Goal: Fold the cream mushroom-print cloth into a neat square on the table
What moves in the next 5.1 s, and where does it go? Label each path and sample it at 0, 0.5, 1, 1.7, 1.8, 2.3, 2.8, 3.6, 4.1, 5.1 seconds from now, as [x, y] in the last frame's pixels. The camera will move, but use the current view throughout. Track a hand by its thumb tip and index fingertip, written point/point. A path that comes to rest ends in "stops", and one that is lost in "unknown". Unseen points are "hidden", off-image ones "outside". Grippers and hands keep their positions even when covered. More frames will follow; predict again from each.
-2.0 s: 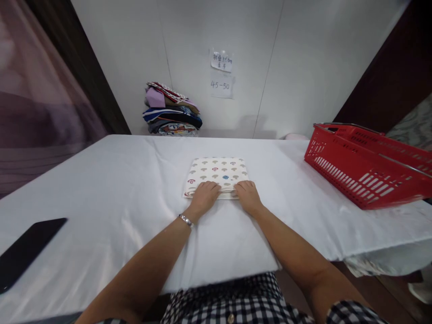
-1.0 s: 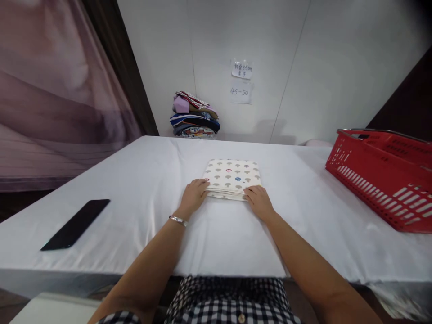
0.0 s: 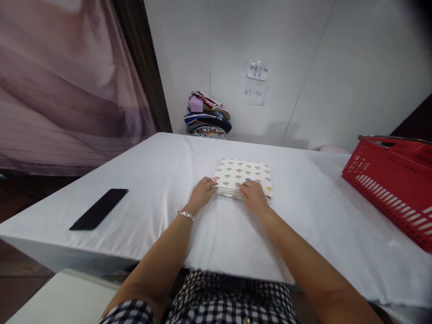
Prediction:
left hand: [216, 188]/[218, 186] [212, 187]/[217, 185] [213, 191]/[218, 186] [212, 188]/[216, 187] [212, 188]/[216, 186] [212, 188]/[216, 185] [212, 189]/[216, 185] [233, 189]/[235, 190] [231, 188]/[232, 192] [224, 183]/[224, 187]
right hand: [241, 190]/[237, 189] [228, 188]/[225, 189] [229, 190]/[225, 190] [235, 193]/[229, 191] [246, 194]/[240, 191] [271, 192]/[270, 190] [269, 194]/[269, 189] [257, 193]/[253, 194] [258, 194]/[253, 194] [251, 193]/[248, 187]

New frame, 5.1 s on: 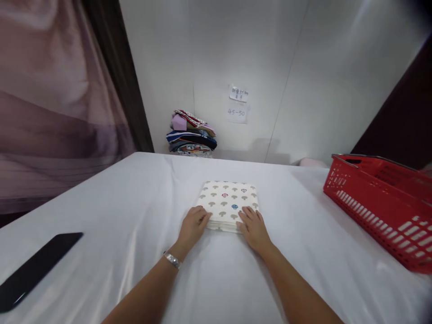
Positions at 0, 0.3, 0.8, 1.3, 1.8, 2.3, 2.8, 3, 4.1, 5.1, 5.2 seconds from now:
cream mushroom-print cloth: [228, 205] [229, 206] [234, 216] [232, 218] [234, 218] [234, 217] stops
left hand: [209, 214]/[210, 218] [199, 207]/[196, 202] [208, 232]/[201, 219] [228, 220]/[223, 208] [229, 220]/[225, 209] [202, 200]/[201, 192] [203, 196]/[207, 193] [201, 196]/[202, 192] [210, 229]/[203, 214] [213, 240]/[209, 224] [212, 240]/[208, 224]
right hand: [240, 222]/[237, 215] [252, 213]/[252, 205] [264, 214]/[259, 205] [234, 196]/[237, 186] [239, 196]/[241, 190] [245, 204]/[247, 195] [245, 204]/[247, 196] [246, 204]/[247, 195] [238, 212]/[238, 204] [268, 213]/[266, 206] [266, 215]/[266, 207]

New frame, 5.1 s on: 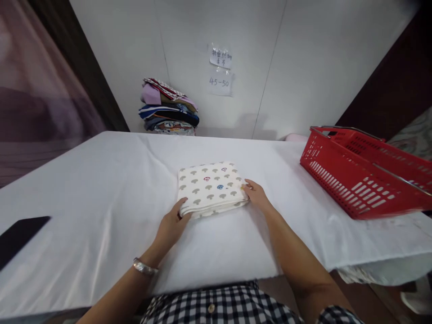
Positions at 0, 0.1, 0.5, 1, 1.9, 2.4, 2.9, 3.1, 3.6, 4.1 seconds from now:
left hand: [189, 212]/[186, 199] [188, 212]/[184, 199] [187, 214]/[187, 203] [186, 213]/[186, 203] [186, 216]/[188, 205] [201, 194]/[198, 183] [195, 189]/[191, 180] [188, 177]/[180, 172] [186, 177]/[177, 171] [196, 184]/[193, 179]
right hand: [243, 186]/[243, 180] [242, 188]/[243, 180] [243, 188]/[244, 181] [241, 182]/[241, 174] [244, 192]/[244, 184] [220, 184]/[221, 171] [225, 182]/[226, 174] [227, 180]/[229, 171] [238, 189]/[243, 177] [231, 171]/[230, 163]

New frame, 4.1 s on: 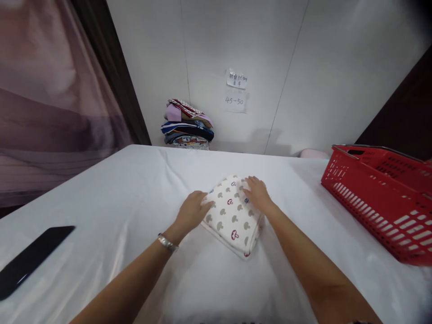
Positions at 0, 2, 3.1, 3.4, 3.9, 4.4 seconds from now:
left hand: [211, 203]/[208, 197] [223, 222]/[214, 207] [209, 236]/[217, 220] [204, 235]/[214, 219] stops
right hand: [246, 189]/[245, 180] [257, 205]/[263, 195] [268, 248]/[269, 245] [267, 249]/[269, 254] [263, 252]/[272, 261] [270, 237]/[271, 244]

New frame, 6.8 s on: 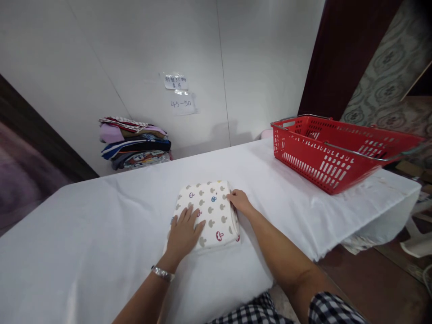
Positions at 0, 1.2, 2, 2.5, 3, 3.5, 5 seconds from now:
cream mushroom-print cloth: [205, 214] [203, 218] [203, 219] [206, 220] [204, 220] [205, 217] [194, 221]
left hand: [201, 222]/[200, 211] [235, 242]/[237, 222] [239, 245]/[239, 224] unknown
right hand: [228, 196]/[231, 199] [224, 183]/[224, 186] [225, 184]/[224, 186] [223, 183]/[225, 178] [211, 199]/[212, 191] [229, 250]/[216, 238] [235, 205]/[229, 201]

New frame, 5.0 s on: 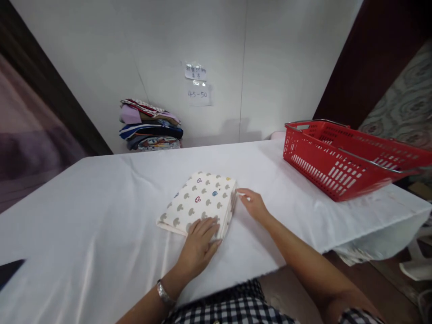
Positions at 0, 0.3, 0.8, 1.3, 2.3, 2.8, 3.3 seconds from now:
left hand: [217, 241]/[220, 227] [214, 242]/[220, 229] [217, 243]/[221, 231] [232, 193]/[229, 190] [232, 192]/[230, 195] [232, 193]/[231, 194] [230, 197]/[231, 201]
right hand: [240, 196]/[235, 192] [236, 180]/[236, 184] [233, 181]/[234, 184] [236, 188]/[237, 192] [234, 189]/[235, 191] [236, 183]/[235, 188] [236, 183]/[231, 182]

